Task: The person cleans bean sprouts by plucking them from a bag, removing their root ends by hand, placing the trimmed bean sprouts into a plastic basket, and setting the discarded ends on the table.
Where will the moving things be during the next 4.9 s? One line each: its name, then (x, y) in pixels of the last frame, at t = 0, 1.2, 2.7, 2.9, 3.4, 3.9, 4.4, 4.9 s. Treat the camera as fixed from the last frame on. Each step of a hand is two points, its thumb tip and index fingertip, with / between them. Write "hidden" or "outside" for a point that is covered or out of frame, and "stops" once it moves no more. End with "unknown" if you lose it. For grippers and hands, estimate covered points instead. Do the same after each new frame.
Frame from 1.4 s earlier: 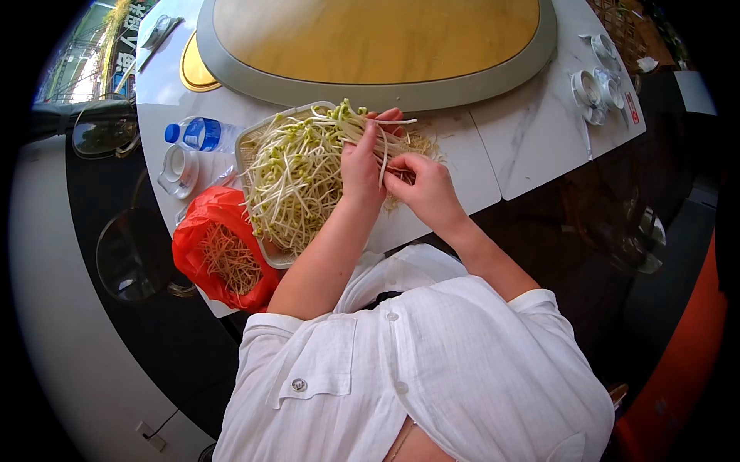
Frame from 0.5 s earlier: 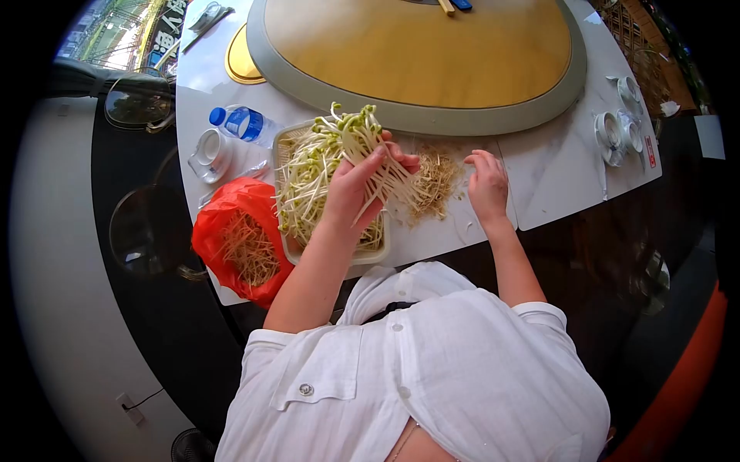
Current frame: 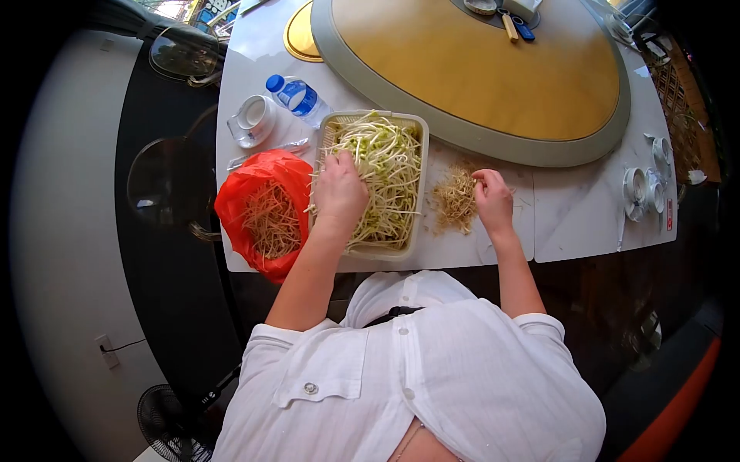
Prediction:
left hand: (355, 181)/(344, 157) (341, 184)/(342, 173) (314, 170)/(315, 167) (316, 169)/(317, 166) (315, 189)/(315, 182) (473, 213)/(472, 208) (466, 217)/(467, 207) (462, 242)/(461, 230)
right hand: (480, 183)/(477, 177) (451, 181)/(455, 167) (395, 161)/(393, 148) (358, 161)/(360, 150) (340, 170)/(333, 159) (498, 191)/(497, 179) (516, 202)/(527, 192) (499, 212)/(499, 195)

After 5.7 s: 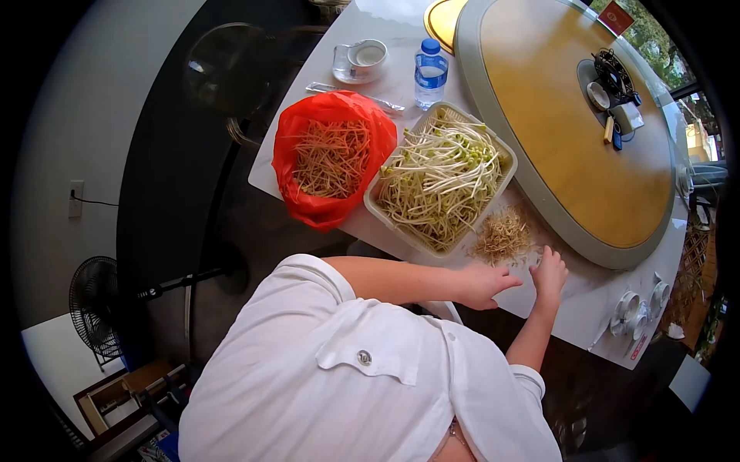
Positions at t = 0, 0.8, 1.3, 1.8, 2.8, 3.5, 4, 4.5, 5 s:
small bunch of green-headed bean sprouts: hidden hidden (314, 137) (314, 142) (318, 131) (328, 140) (311, 155) (309, 133) (289, 137)
left hand: (497, 296)/(514, 284) (301, 150)/(301, 146) (307, 147)/(309, 152) (304, 155)/(314, 153) (298, 140)/(303, 122) (296, 131)/(298, 133) (270, 131)/(274, 127) (285, 138)/(286, 127) (291, 141)/(306, 143)
right hand: (538, 245)/(547, 233) (300, 194)/(301, 186) (329, 170)/(334, 170) (306, 138)/(306, 140) (323, 118)/(314, 120) (350, 112)/(342, 115) (321, 132)/(313, 137) (315, 115)/(310, 115) (282, 123)/(294, 137)

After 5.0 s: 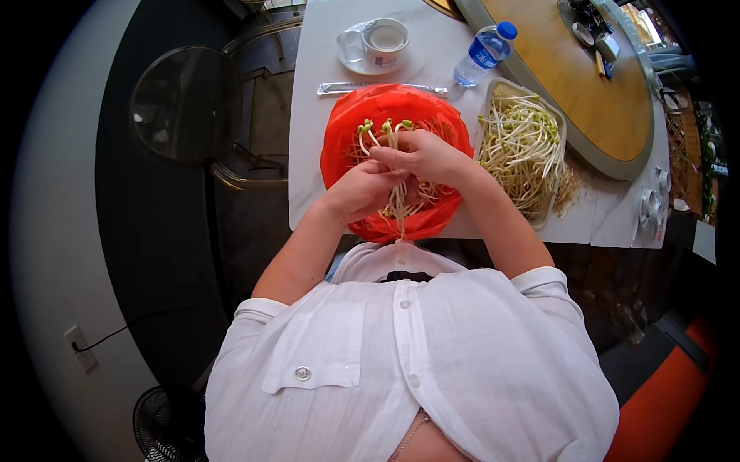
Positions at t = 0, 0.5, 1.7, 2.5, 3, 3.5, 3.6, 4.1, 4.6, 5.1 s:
small bunch of green-headed bean sprouts: (392, 164) (371, 148) (388, 154) (405, 173) (385, 162) (377, 155) (377, 153) (376, 151) (374, 150) (364, 147)
left hand: (401, 169)/(416, 165) (377, 138)/(402, 130) (398, 169)/(404, 160) (417, 181)/(435, 185) (392, 161)/(415, 160) (377, 142)/(394, 130) (378, 143)/(396, 131) (380, 143)/(399, 132) (376, 141)/(394, 129) (368, 137)/(383, 123)
right hand: (381, 147)/(392, 160) (395, 164)/(398, 155) (396, 157)/(394, 148) (432, 154)/(418, 148) (435, 160)/(431, 158) (424, 179)/(411, 176) (420, 178)/(408, 175) (412, 183)/(398, 183) (413, 178)/(402, 184) (401, 183)/(394, 187)

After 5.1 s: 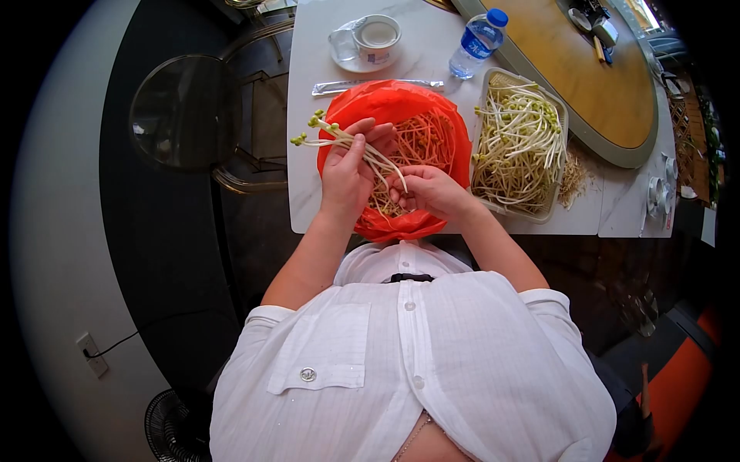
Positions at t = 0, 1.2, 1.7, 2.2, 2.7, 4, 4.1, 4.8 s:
small bunch of green-headed bean sprouts: (356, 146) (561, 130) (566, 138) hidden hidden hidden hidden hidden
left hand: (359, 135)/(373, 119) (557, 138)/(549, 140) (563, 153)/(552, 134) (475, 182)/(466, 175) (379, 160)/(373, 156) (355, 153)/(352, 157) (362, 168)/(357, 170) (327, 168)/(325, 165)
right hand: (396, 180)/(389, 185) (589, 184)/(590, 177) (605, 173)/(605, 172) (580, 175)/(584, 174) (578, 167)/(593, 151) (379, 165)/(381, 139) (377, 160)/(376, 133) (351, 162)/(355, 138)

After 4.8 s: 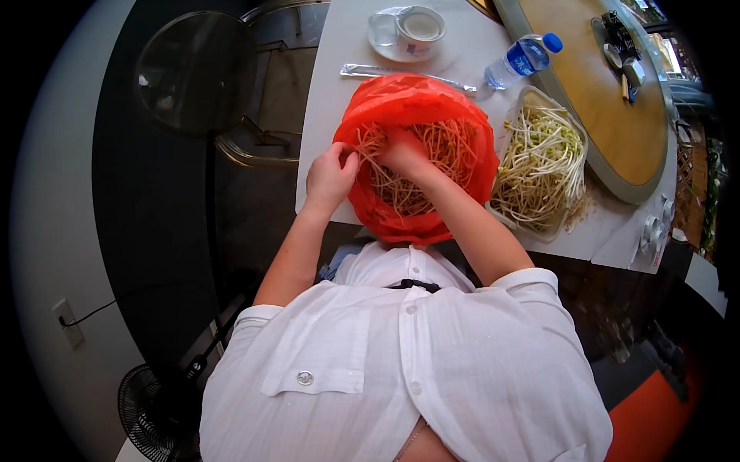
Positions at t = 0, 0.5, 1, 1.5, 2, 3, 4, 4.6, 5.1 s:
loose handful of bean sprouts: hidden (430, 142) (420, 146) (414, 152) (435, 150) (447, 142) (412, 142) (415, 154) (406, 158)
left hand: (352, 155)/(350, 151) (360, 120)/(357, 100) (358, 142)/(361, 139) (368, 151)/(368, 149) (380, 155)/(382, 155) (441, 163)/(448, 165) (410, 136)/(432, 142) (420, 152)/(434, 155) (410, 146)/(424, 152)
right hand: (374, 152)/(382, 128) (426, 160)/(431, 132) (434, 153)/(426, 134) (419, 159)/(424, 146) (441, 151)/(449, 137) (451, 161)/(455, 123) (441, 151)/(440, 139) (441, 157)/(439, 144) (439, 161)/(439, 145)

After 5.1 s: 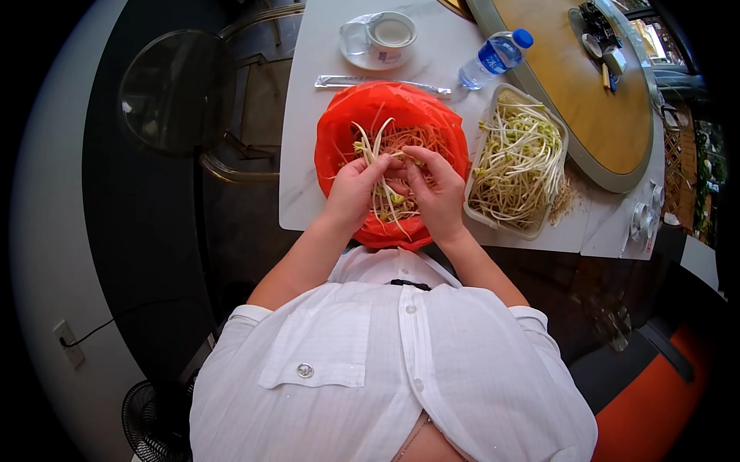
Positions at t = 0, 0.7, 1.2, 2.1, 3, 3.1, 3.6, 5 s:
loose handful of bean sprouts: (377, 169) (361, 171) (360, 171) (376, 167) (394, 165) (394, 164) (388, 159) (369, 149)
left hand: (380, 156)/(396, 160) (373, 164)/(391, 160) (371, 167)/(387, 165) (388, 176)/(395, 177) (385, 175)/(390, 169) (384, 174)/(388, 167) (378, 169)/(381, 163) (372, 135)/(388, 136)
right hand: (409, 169)/(408, 153) (425, 164)/(425, 144) (416, 171)/(411, 160) (416, 182)/(412, 174) (417, 160)/(421, 153) (423, 155)/(427, 151) (431, 166)/(433, 159) (435, 165)/(425, 163)

